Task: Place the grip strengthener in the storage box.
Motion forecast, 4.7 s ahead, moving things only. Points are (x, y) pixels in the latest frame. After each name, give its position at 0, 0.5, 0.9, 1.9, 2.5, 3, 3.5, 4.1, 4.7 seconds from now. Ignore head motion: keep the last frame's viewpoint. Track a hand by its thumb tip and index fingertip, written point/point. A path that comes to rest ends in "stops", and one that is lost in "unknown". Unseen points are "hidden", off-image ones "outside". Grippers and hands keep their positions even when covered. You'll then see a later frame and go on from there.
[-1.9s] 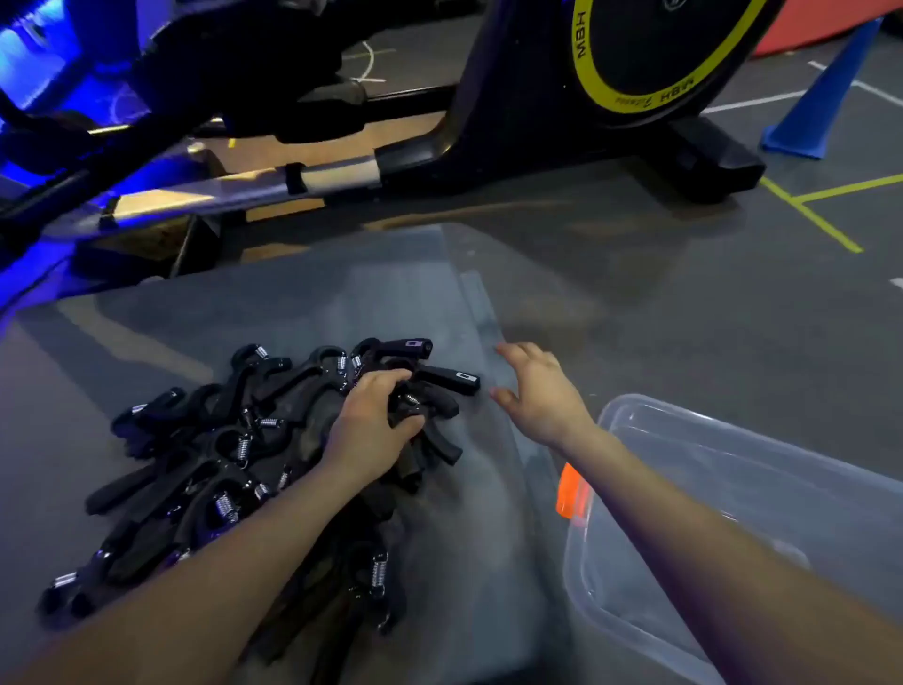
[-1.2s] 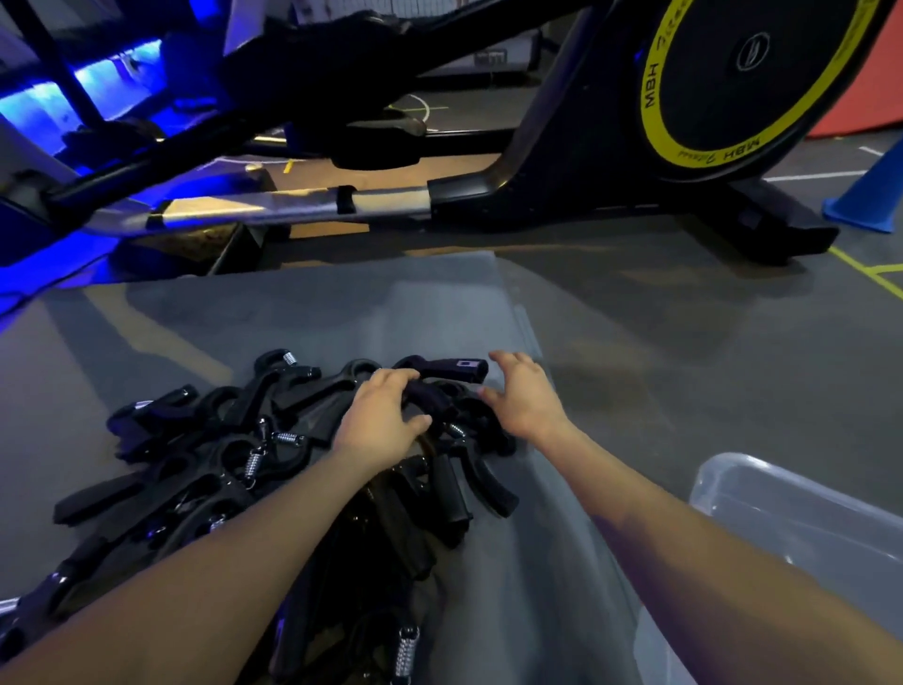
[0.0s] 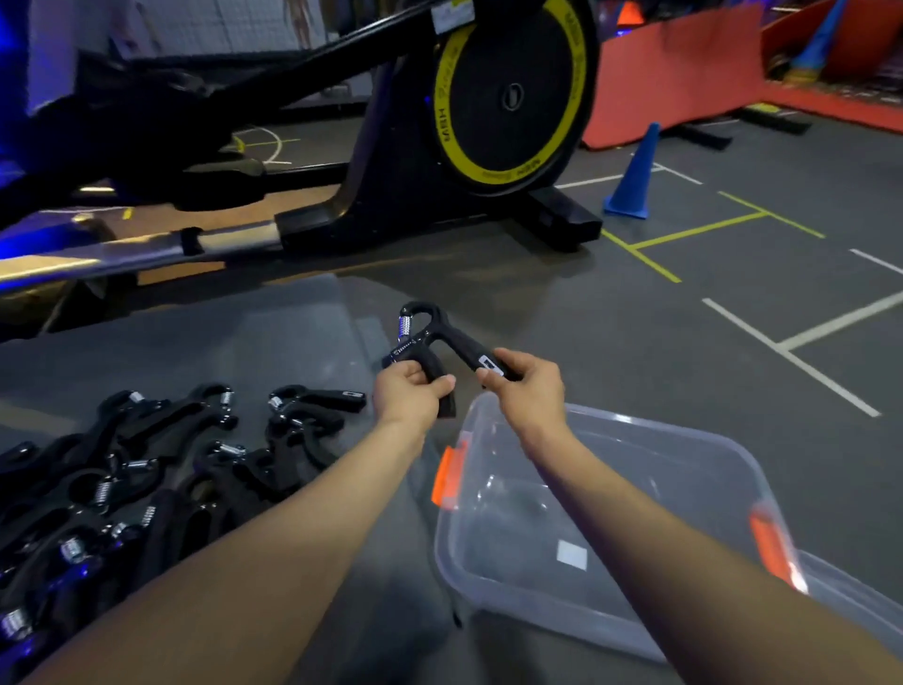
black grip strengthener: (435, 350) (552, 433) (532, 491) (507, 512) (503, 522) stops
black grip strengthener: (310, 404) (310, 404) (310, 404) (310, 404) (310, 404) (302, 405) (312, 394) (457, 386) (542, 447)
left hand: (452, 379)/(439, 369) (542, 474)/(530, 439) (472, 459)/(462, 418) (466, 456)/(458, 422) (386, 422)/(378, 404) (270, 434)/(260, 417) (280, 416)/(267, 409) (422, 387)/(422, 383) (507, 429)/(509, 427)
right hand: (476, 374)/(484, 356) (565, 474)/(568, 427) (542, 524)/(544, 494) (515, 525)/(526, 498) (456, 429)/(462, 412) (319, 420)/(333, 402) (337, 408)/(338, 393) (492, 380)/(497, 356) (556, 473)/(555, 449)

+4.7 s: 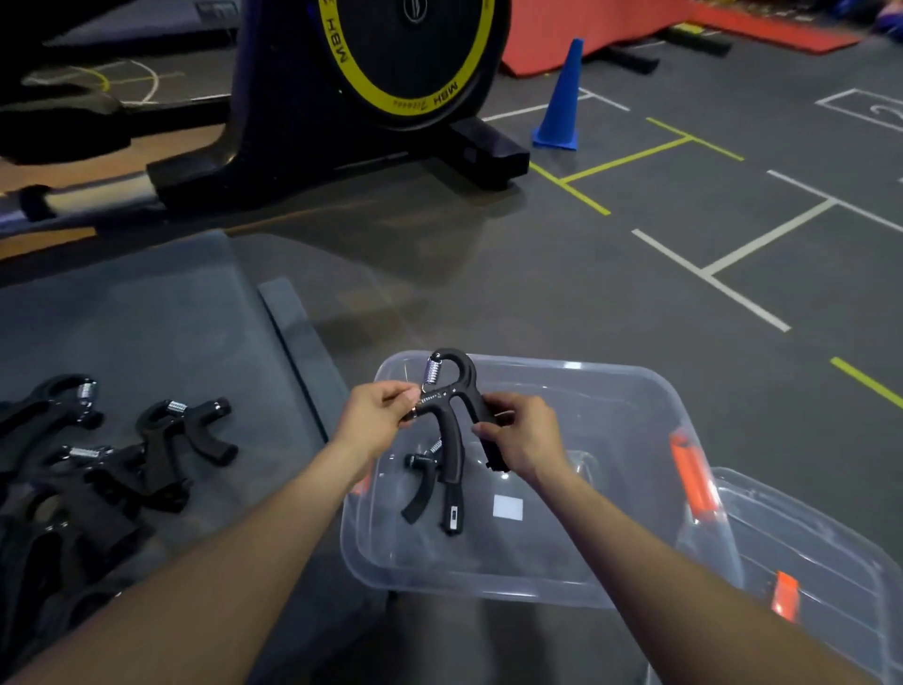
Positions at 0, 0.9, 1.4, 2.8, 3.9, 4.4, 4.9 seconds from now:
black grip strengthener: (454, 404) (432, 466) (430, 474) (424, 487) stops
black grip strengthener: (181, 438) (181, 438) (181, 438) (178, 444) (131, 376) (213, 336) (354, 335)
left hand: (416, 389)/(421, 386) (372, 426)/(365, 391) (372, 427)/(364, 390) (106, 476)/(98, 444) (161, 376)/(149, 380) (217, 377)/(222, 361) (354, 380)/(343, 361)
right hand: (473, 430)/(472, 403) (450, 487)/(452, 479) (452, 488)/(452, 478) (202, 454)/(223, 441) (136, 454)/(155, 415) (247, 385)/(234, 361) (375, 393)/(372, 354)

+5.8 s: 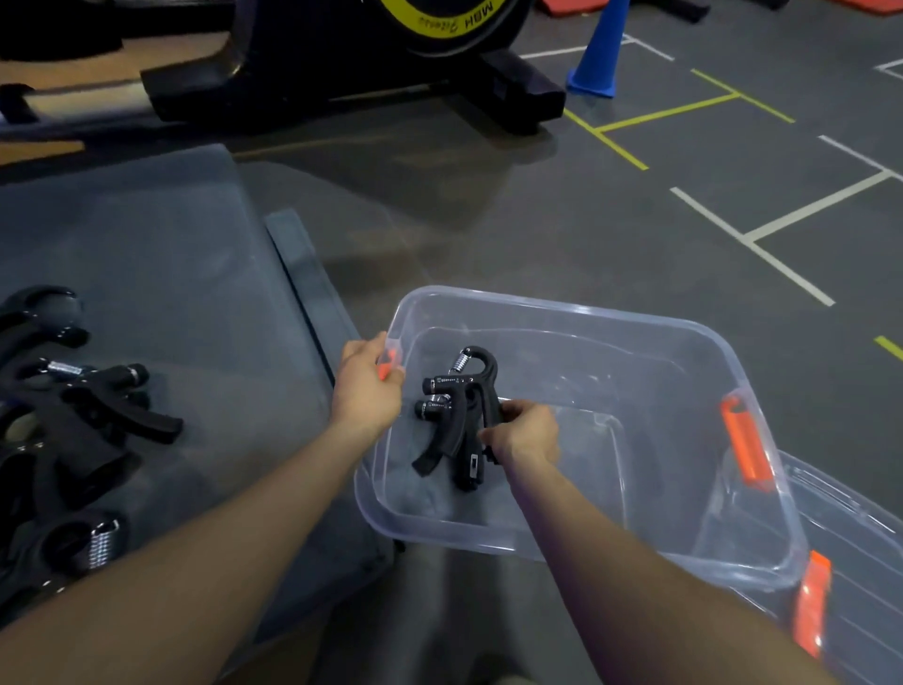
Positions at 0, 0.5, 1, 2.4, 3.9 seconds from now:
black grip strengthener: (467, 398) (452, 417) (449, 429) stops
black grip strengthener: (92, 410) (92, 410) (92, 410) (67, 391) (511, 354)
left hand: (395, 363)/(392, 333) (397, 363)/(388, 340) (376, 353)/(362, 331) (0, 415)/outside (475, 370)/(475, 355)
right hand: (479, 435)/(484, 413) (471, 454)/(466, 436) (451, 400)/(459, 372) (88, 424)/(90, 415) (520, 401)/(537, 382)

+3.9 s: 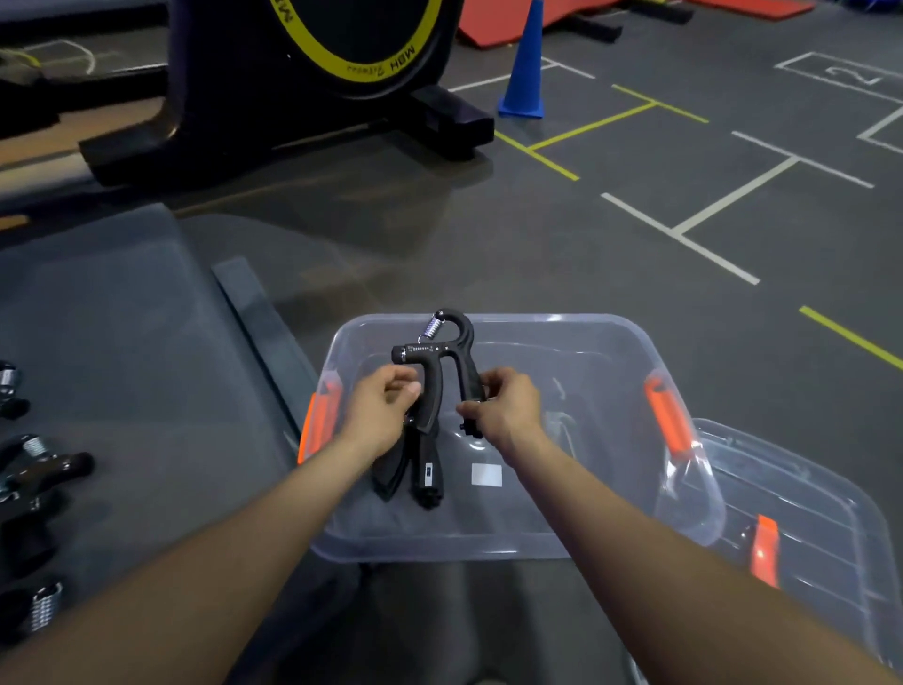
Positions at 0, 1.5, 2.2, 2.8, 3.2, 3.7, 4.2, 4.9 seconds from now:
black grip strengthener: (442, 367) (473, 439) (471, 450) (460, 470) stops
black grip strengthener: outside outside outside outside outside outside outside (154, 442)
left hand: (411, 387)/(412, 373) (317, 414)/(317, 358) (312, 421)/(319, 357) (169, 444)/(161, 408) outside outside outside/(0, 536) (155, 424)/(163, 389)
right hand: (458, 411)/(469, 391) (497, 477)/(496, 461) (483, 464)/(490, 424) (285, 396)/(306, 356) (67, 555)/(106, 507) (30, 600)/(39, 584) (73, 481)/(35, 475) (231, 365)/(216, 385)

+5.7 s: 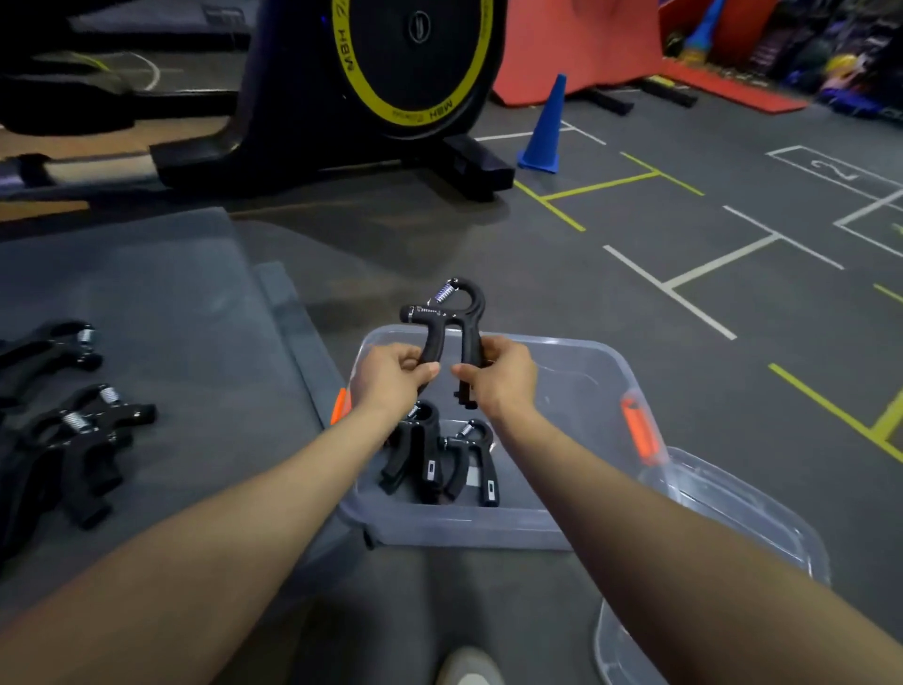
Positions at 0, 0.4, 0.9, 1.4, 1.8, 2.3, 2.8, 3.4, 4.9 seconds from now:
black grip strengthener: (450, 332) (476, 401) (467, 440) (475, 450) (474, 454) (471, 470) stops
black grip strengthener: (102, 431) (102, 431) (102, 431) (102, 431) (102, 431) (102, 431) (102, 431) (90, 446) (329, 341)
left hand: (437, 366)/(425, 353) (385, 378)/(367, 340) (359, 406)/(353, 350) (354, 401)/(349, 352) (353, 404)/(348, 354) (332, 372)/(314, 341) outside outside (338, 350)/(321, 368)
right hand: (451, 369)/(456, 353) (490, 435)/(485, 418) (480, 455)/(480, 443) (499, 465)/(492, 459) (492, 469)/(488, 457) (415, 385)/(426, 367) (109, 384)/(132, 363) (64, 500)/(70, 481) (350, 379)/(357, 349)

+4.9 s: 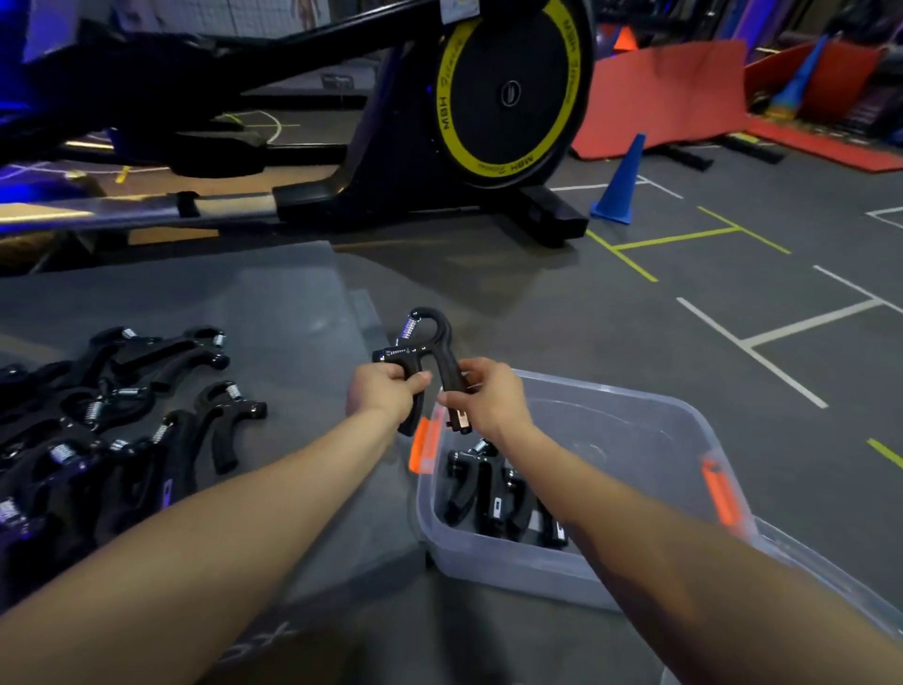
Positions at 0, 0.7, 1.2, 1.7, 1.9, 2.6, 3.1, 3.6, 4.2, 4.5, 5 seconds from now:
black grip strengthener: (426, 363) (552, 443) (543, 482) (535, 490) (535, 490) (534, 485) stops
black grip strengthener: (176, 455) hidden hidden hidden hidden hidden (195, 458) (202, 430) (315, 354) (414, 341) (590, 369)
left hand: (432, 372)/(418, 386) (468, 412)/(453, 371) (437, 425)/(434, 382) (432, 425)/(433, 383) (433, 424)/(437, 382) (208, 417)/(194, 386) (70, 464)/(58, 431) (100, 460)/(89, 427) (292, 402)/(291, 386) (398, 388)/(391, 367) (573, 411)/(569, 381)
right hand: (440, 398)/(448, 373) (555, 471)/(572, 451) (563, 496)/(566, 484) (556, 502)/(555, 485) (542, 486)/(550, 466) (309, 415)/(328, 394) (171, 461)/(196, 447) (200, 446)/(211, 432) (324, 385)/(322, 376) (415, 395)/(426, 358) (602, 417)/(613, 398)

